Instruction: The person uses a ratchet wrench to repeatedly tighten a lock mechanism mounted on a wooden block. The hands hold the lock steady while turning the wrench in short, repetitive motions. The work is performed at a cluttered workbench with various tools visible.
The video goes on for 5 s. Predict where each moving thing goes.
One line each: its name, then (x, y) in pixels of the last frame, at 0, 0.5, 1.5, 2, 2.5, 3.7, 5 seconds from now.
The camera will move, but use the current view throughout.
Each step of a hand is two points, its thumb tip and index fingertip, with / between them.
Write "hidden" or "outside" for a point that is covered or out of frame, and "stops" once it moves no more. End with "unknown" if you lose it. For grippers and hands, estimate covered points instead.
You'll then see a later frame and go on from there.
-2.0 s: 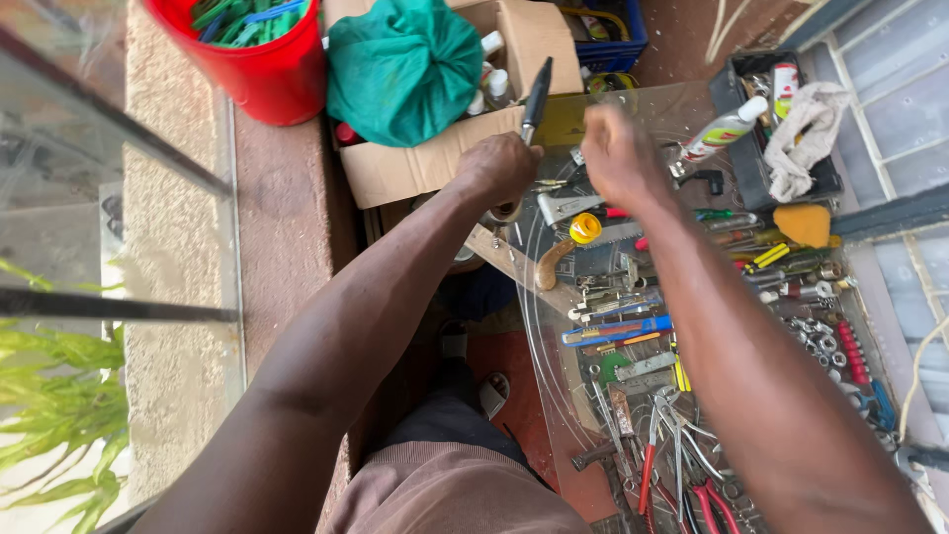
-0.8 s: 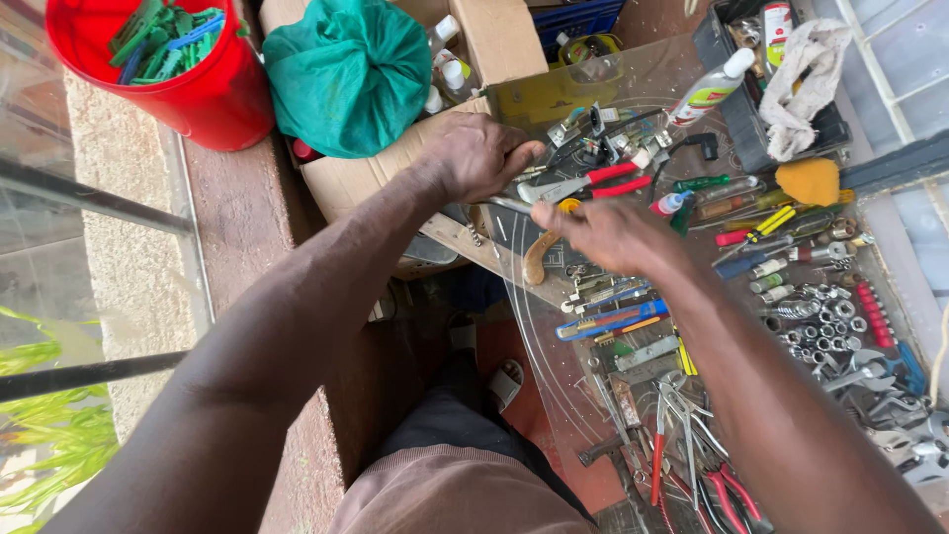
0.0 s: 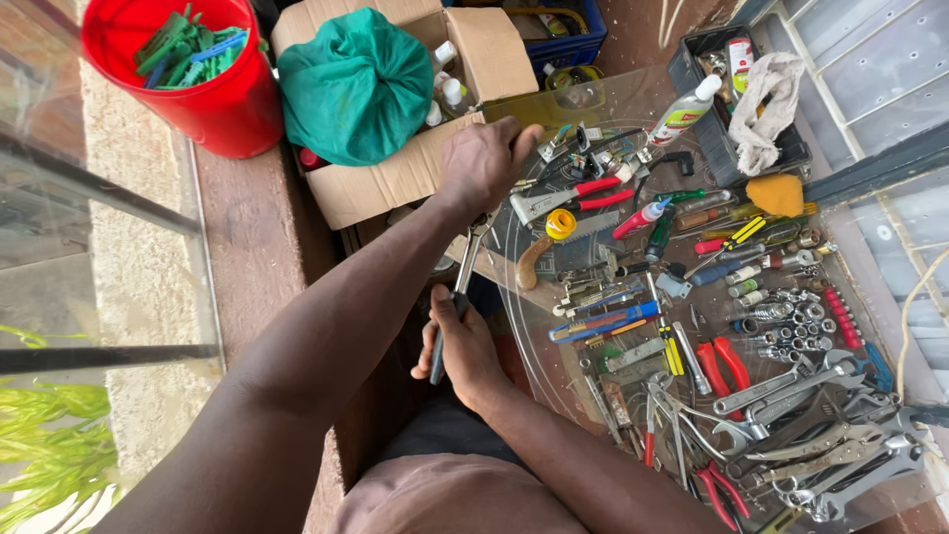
chrome ratchet wrench with black grip: (463, 285) (470, 283) (428, 265) (462, 160) (535, 167) (419, 279) (556, 205)
left hand: (537, 128)/(513, 149) (485, 226)/(497, 198) (510, 229)/(514, 219) (513, 234)/(520, 232) (502, 219)/(497, 234) (491, 205)/(491, 218) (503, 228)/(491, 222)
right hand: (439, 288)/(433, 316) (450, 293)/(440, 320) (389, 330)/(390, 295) (416, 124)/(432, 88) (545, 119)/(554, 107) (367, 369)/(379, 329) (601, 167)/(605, 182)

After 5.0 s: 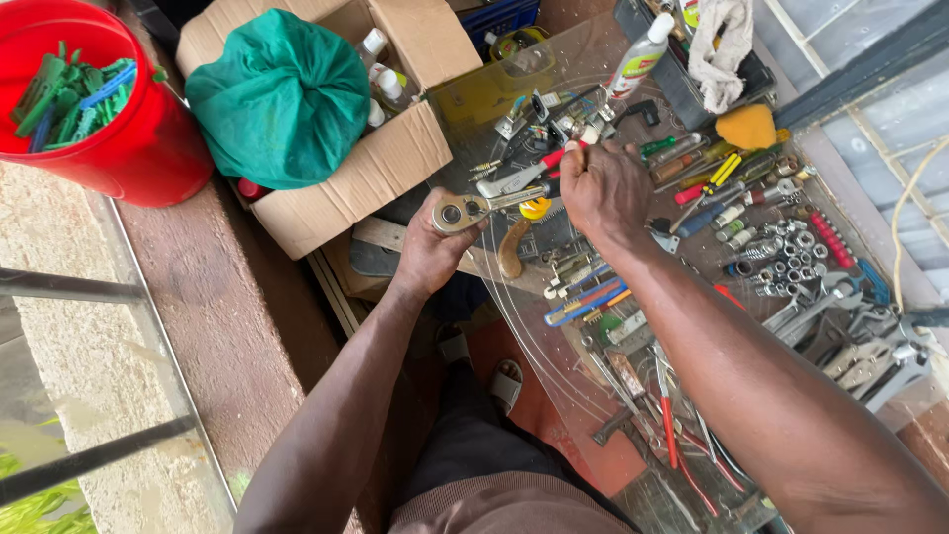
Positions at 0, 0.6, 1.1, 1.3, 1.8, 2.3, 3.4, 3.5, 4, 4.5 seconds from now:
chrome ratchet wrench with black grip: (531, 193) (438, 307) (412, 302) (420, 314) (426, 298) (380, 281) (428, 118) (425, 121) (418, 142) (427, 136)
left hand: (481, 227)/(467, 222) (484, 207)/(456, 224) (480, 217)/(459, 230) (486, 222)/(476, 223) (425, 283)/(417, 257) (336, 287)/(367, 270) (429, 72)/(439, 107) (443, 119)/(436, 127) (444, 181)/(416, 167) (448, 172)/(417, 178)
right hand: (571, 144)/(578, 159) (438, 432)/(417, 335) (378, 415)/(388, 365) (361, 353)/(377, 322) (373, 195)/(422, 209) (387, 180)/(420, 201) (432, 145)/(415, 159) (445, 138)/(428, 156) (463, 85)/(467, 98) (394, 62)/(392, 65)

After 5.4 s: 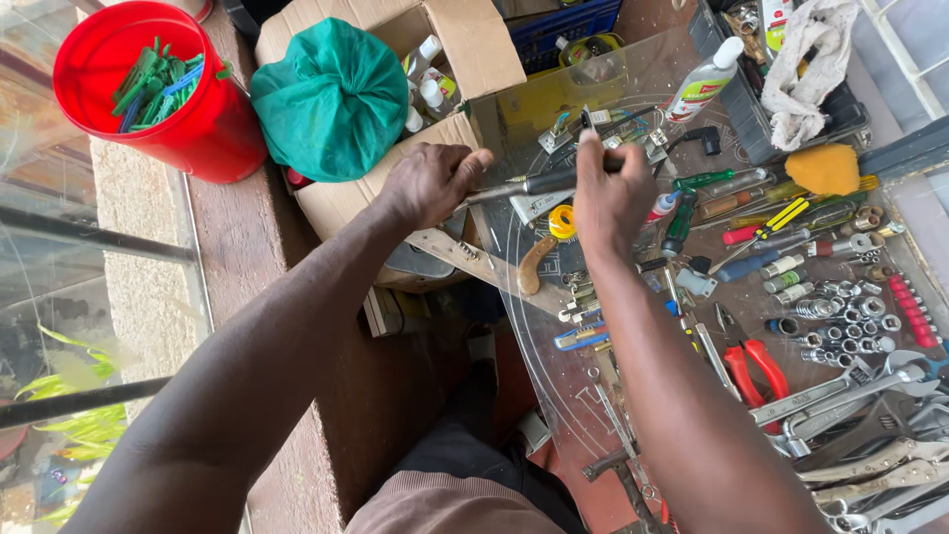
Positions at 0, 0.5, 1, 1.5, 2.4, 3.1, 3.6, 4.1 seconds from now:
chrome ratchet wrench with black grip: (516, 187) (485, 301) (504, 290) (554, 174) (473, 301) (552, 187) (454, 309) (454, 304)
left hand: (491, 155)/(469, 183) (516, 153)/(487, 174) (520, 155)/(497, 175) (508, 149)/(489, 171) (506, 144)/(490, 160) (500, 152)/(483, 168) (492, 149)/(472, 172) (484, 140)/(469, 159)
right hand: (587, 134)/(596, 161) (492, 350)/(507, 371) (505, 348)/(531, 366) (588, 182)/(609, 146) (447, 360)/(460, 368) (582, 201)/(597, 196) (424, 336)/(447, 359) (424, 344)/(454, 361)

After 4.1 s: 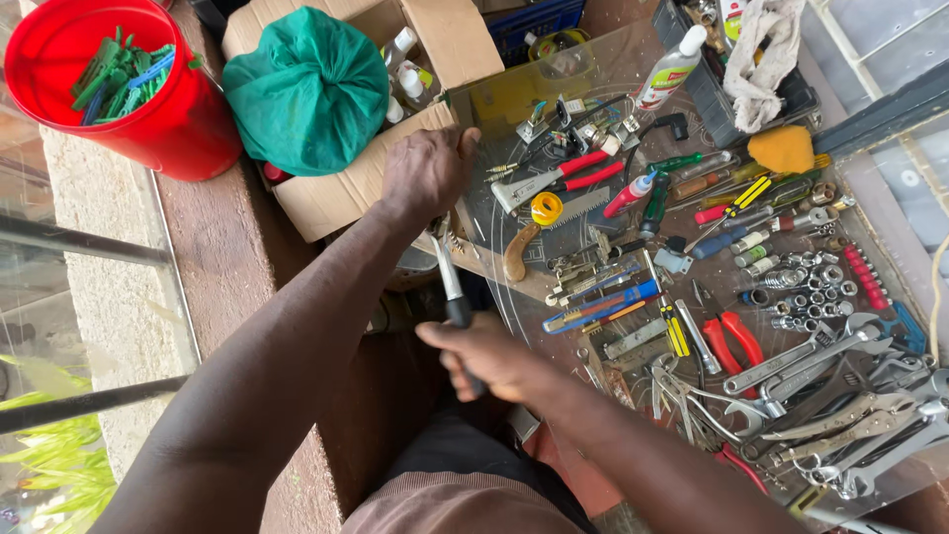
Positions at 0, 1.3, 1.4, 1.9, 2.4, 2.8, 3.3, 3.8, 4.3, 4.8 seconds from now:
chrome ratchet wrench with black grip: (452, 289) (406, 298) (410, 298) (518, 154) (534, 238) (421, 292) (536, 184) (536, 222) (419, 304) (512, 146)
left hand: (478, 128)/(462, 148) (474, 130)/(457, 155) (476, 128)/(457, 147) (459, 125)/(447, 145) (486, 129)/(471, 149) (493, 129)/(471, 150) (474, 126)/(458, 142) (485, 129)/(466, 152) (480, 126)/(457, 147) (468, 116)/(449, 137)
right hand: (424, 330)/(453, 346) (362, 334)/(374, 354) (361, 331)/(376, 351) (556, 141)/(543, 132) (534, 271)/(581, 267) (385, 306)/(391, 333) (560, 196)/(556, 181) (544, 247)/(572, 229) (375, 324)/(392, 350) (546, 127)/(535, 121)

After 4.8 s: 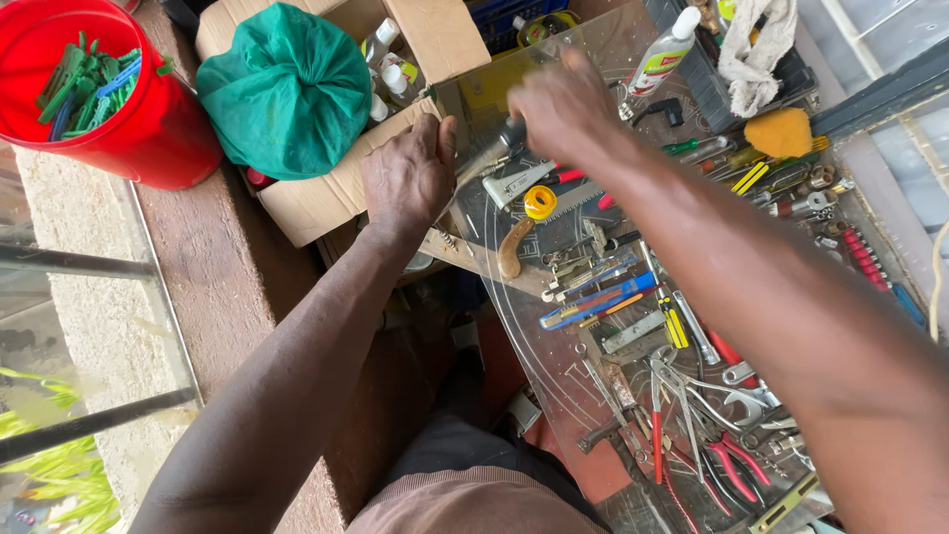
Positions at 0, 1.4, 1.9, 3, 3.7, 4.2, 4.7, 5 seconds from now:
chrome ratchet wrench with black grip: (500, 148) (508, 245) (528, 179) (512, 149) (420, 305) (511, 243) (524, 209) (446, 300)
left hand: (452, 121)/(435, 142) (487, 165)/(450, 169) (474, 138)/(457, 159) (460, 141)/(449, 157) (463, 144)/(449, 165) (457, 135)/(443, 152) stops
right hand: (534, 127)/(523, 121) (517, 281)/(537, 270) (545, 180)/(582, 173) (549, 127)/(539, 124) (389, 318)/(398, 349) (516, 279)/(520, 279) (531, 224)/(576, 208) (414, 315)/(449, 345)

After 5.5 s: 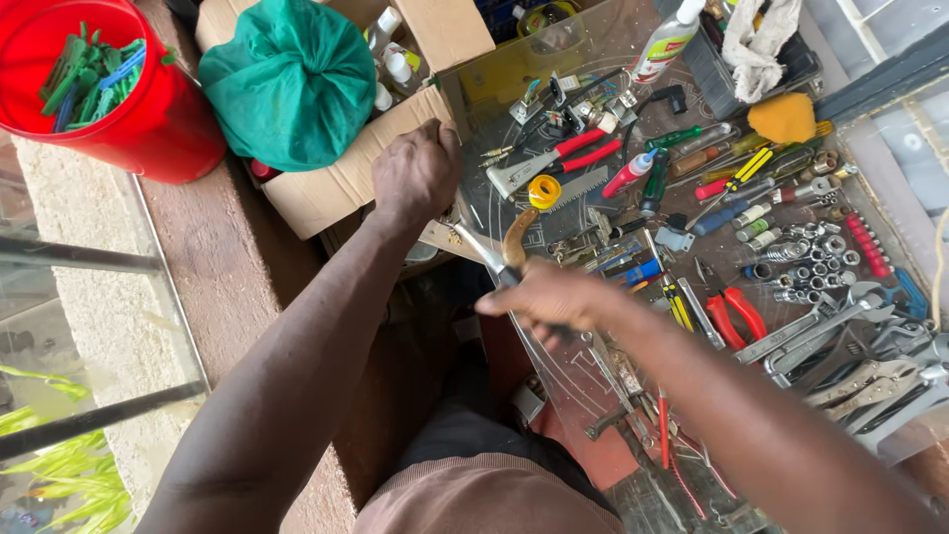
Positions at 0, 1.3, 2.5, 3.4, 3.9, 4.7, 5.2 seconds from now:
chrome ratchet wrench with black grip: (497, 263) (508, 251) (502, 224) (460, 284) (512, 143) (503, 258) (523, 204)
left hand: (447, 125)/(438, 137) (464, 123)/(450, 139) (430, 142)/(430, 180) (454, 140)/(442, 177) (431, 141)/(431, 168) (442, 141)/(442, 182) (438, 151)/(438, 179)
right hand: (483, 306)/(508, 309) (505, 297)/(523, 290) (520, 263)/(526, 245) (426, 323)/(456, 343) (552, 141)/(553, 128) (497, 300)/(520, 296) (526, 234)/(574, 229)

